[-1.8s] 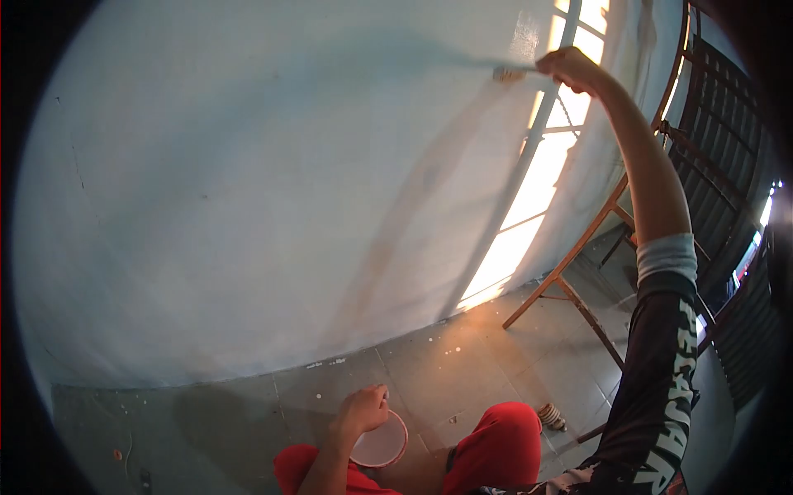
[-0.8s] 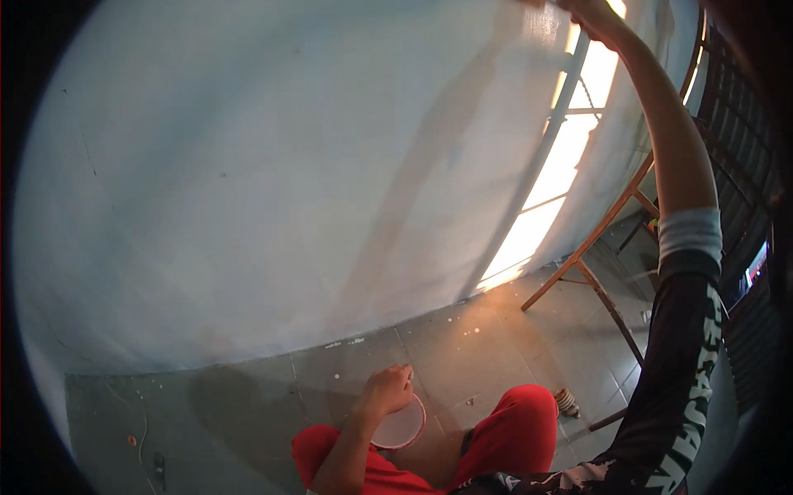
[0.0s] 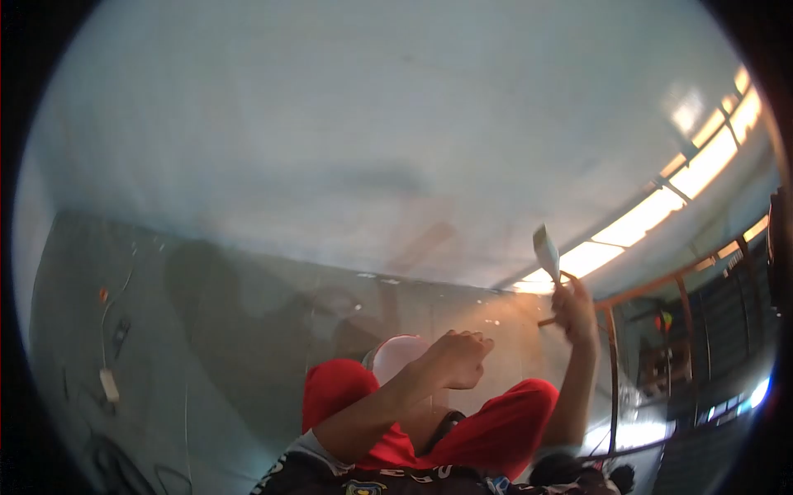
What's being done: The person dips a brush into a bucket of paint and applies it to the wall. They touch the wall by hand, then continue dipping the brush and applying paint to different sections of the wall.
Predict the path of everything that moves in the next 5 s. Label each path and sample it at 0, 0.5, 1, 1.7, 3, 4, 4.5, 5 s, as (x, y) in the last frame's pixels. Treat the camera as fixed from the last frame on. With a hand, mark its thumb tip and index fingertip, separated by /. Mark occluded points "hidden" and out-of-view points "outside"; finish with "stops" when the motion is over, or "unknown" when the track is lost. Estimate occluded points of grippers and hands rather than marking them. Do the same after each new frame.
white flat paintbrush: (548, 256) (517, 279) (499, 297) (525, 305) (564, 356) (565, 363) (559, 353) (557, 352)
left hand: (478, 359)/(478, 351) (462, 376)/(463, 369) (465, 380)/(470, 373) (483, 395)/(490, 388) (356, 325)/(358, 307) stops
right hand: (561, 283)/(558, 274) (521, 299)/(525, 305) (513, 317)/(520, 314) (534, 323)/(539, 323) (561, 376)/(566, 386) (566, 384)/(569, 389) (564, 375)/(566, 379) (561, 376)/(564, 379)

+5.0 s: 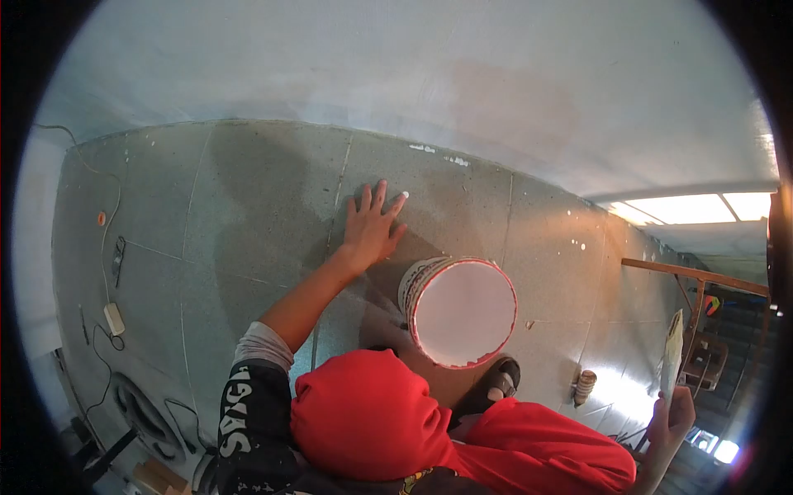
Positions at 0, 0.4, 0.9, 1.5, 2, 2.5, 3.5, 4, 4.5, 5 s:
white flat paintbrush: (672, 356) (670, 359) (668, 365) (672, 355) (673, 357) (672, 358) (631, 350) (470, 320) (441, 298) (487, 320)
right hand: (662, 395)/(663, 400) (662, 397)/(662, 402) (660, 402)/(662, 405) (665, 394)/(665, 400) (665, 394)/(664, 401) (665, 395)/(663, 403) (640, 393)/(650, 385) (499, 335)/(501, 317) (457, 313)/(456, 304) (526, 330)/(527, 337)

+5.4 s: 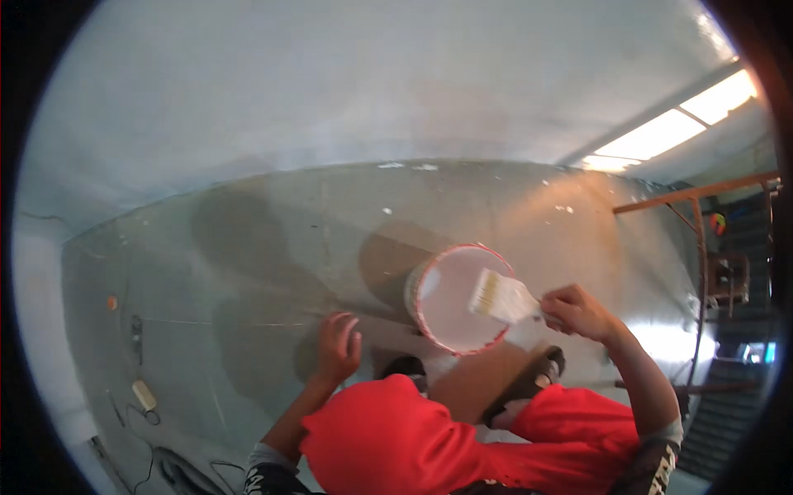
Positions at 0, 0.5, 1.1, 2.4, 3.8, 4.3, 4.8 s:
white flat paintbrush: (508, 301) (506, 301) (519, 290) (348, 113) (335, 84) (346, 179) (287, 134)
left hand: (354, 332)/(353, 317) (334, 324)/(327, 304) stops
right hand: (545, 302)/(545, 320) (538, 306)/(542, 315) (553, 300)/(559, 310) (352, 142)/(354, 153) (334, 106)/(337, 122) (342, 181)/(341, 192) (290, 152)/(291, 164)

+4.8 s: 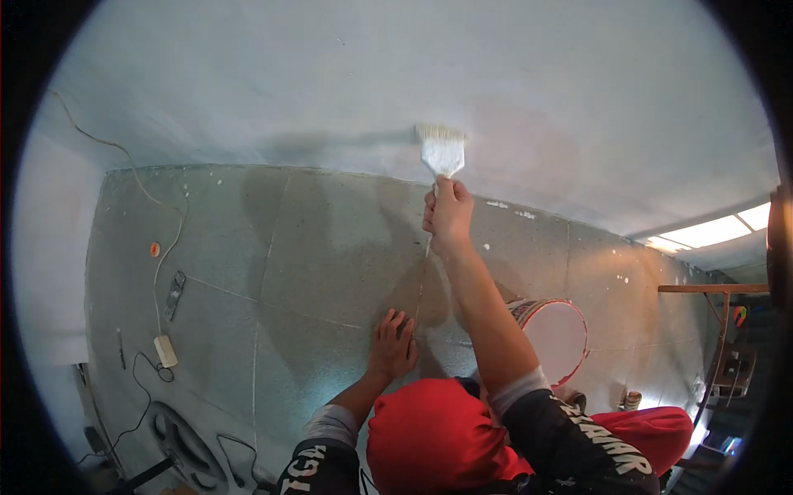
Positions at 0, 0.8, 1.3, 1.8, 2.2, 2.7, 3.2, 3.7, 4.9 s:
white flat paintbrush: (442, 156) (424, 169) (452, 114) (597, 152) (536, 202) (703, 148) (657, 313) (679, 326) (596, 337)
left hand: (412, 338)/(410, 318) (413, 339)/(410, 318) (414, 340)/(413, 320) (415, 341)/(412, 319) (415, 341)/(413, 321) (417, 341)/(413, 325) (451, 286)/(449, 286) (529, 293)/(490, 282) (600, 409)/(584, 400)
right hand: (441, 174)/(438, 185) (417, 180)/(412, 190) (444, 132)/(436, 150) (594, 174)/(585, 184) (535, 203)/(535, 210) (710, 192)/(693, 202) (670, 320)/(656, 316) (690, 323)/(671, 321) (614, 326)/(602, 316)

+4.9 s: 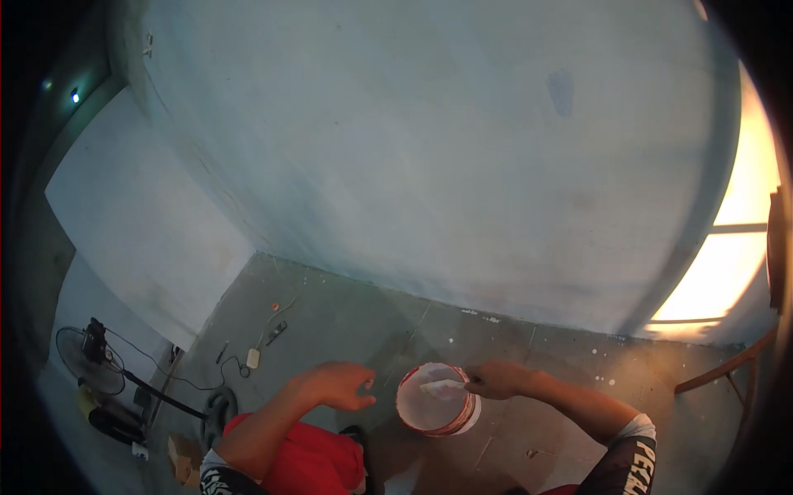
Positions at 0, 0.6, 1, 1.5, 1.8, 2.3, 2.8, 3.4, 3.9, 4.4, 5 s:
white flat paintbrush: (446, 387) (448, 393) (440, 386) (432, 404) (437, 405) (438, 403) (445, 399) (450, 392) (454, 394) (463, 393) (465, 395)
left hand: (372, 399)/(364, 384) (363, 407)/(360, 390) (354, 408)/(352, 389) (337, 412)/(341, 392) (336, 405)/(347, 386) (346, 375)/(356, 361) (357, 376)/(368, 361) (364, 396)/(374, 378) (353, 407)/(353, 389) (361, 404)/(361, 388) (358, 396)/(362, 381)
right hand: (467, 384)/(472, 379) (468, 387)/(472, 381) (466, 387)/(471, 380) (451, 399)/(449, 400) (448, 403)/(449, 402) (449, 409)/(451, 406) (462, 404)/(472, 398) (476, 401)/(480, 388) (489, 402)/(486, 389) (494, 401)/(497, 391) (486, 411)/(497, 401)

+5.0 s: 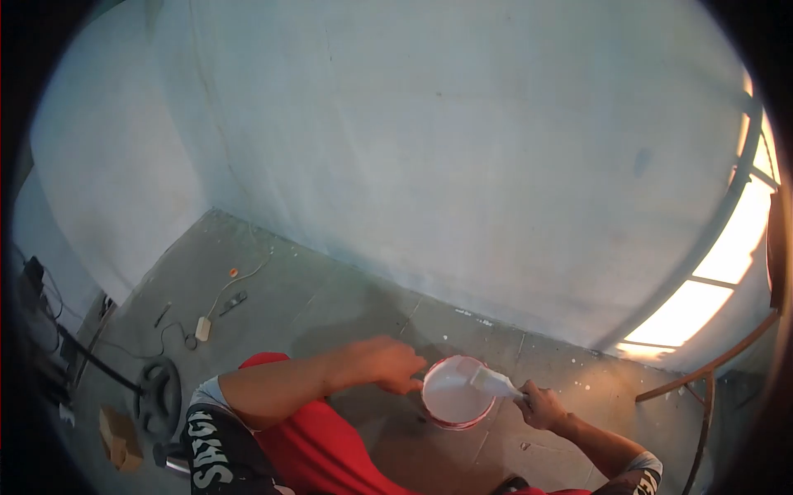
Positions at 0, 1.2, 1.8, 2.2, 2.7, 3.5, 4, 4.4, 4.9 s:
white flat paintbrush: (496, 385) (340, 2) (372, 58) (390, 93) (400, 77) (418, 52) (425, 120) (430, 169) hidden
left hand: (418, 384)/(410, 368) (364, 354)/(377, 349) (357, 354)/(375, 352) (348, 344)/(365, 342) (360, 339)/(375, 335) (359, 336)/(374, 332) stops
right hand: (518, 398)/(526, 389) (339, 15)/(353, 2) (374, 55)/(382, 48) (391, 109)/(399, 104) outside (421, 48)/(433, 50) outside (438, 163)/(451, 166) outside

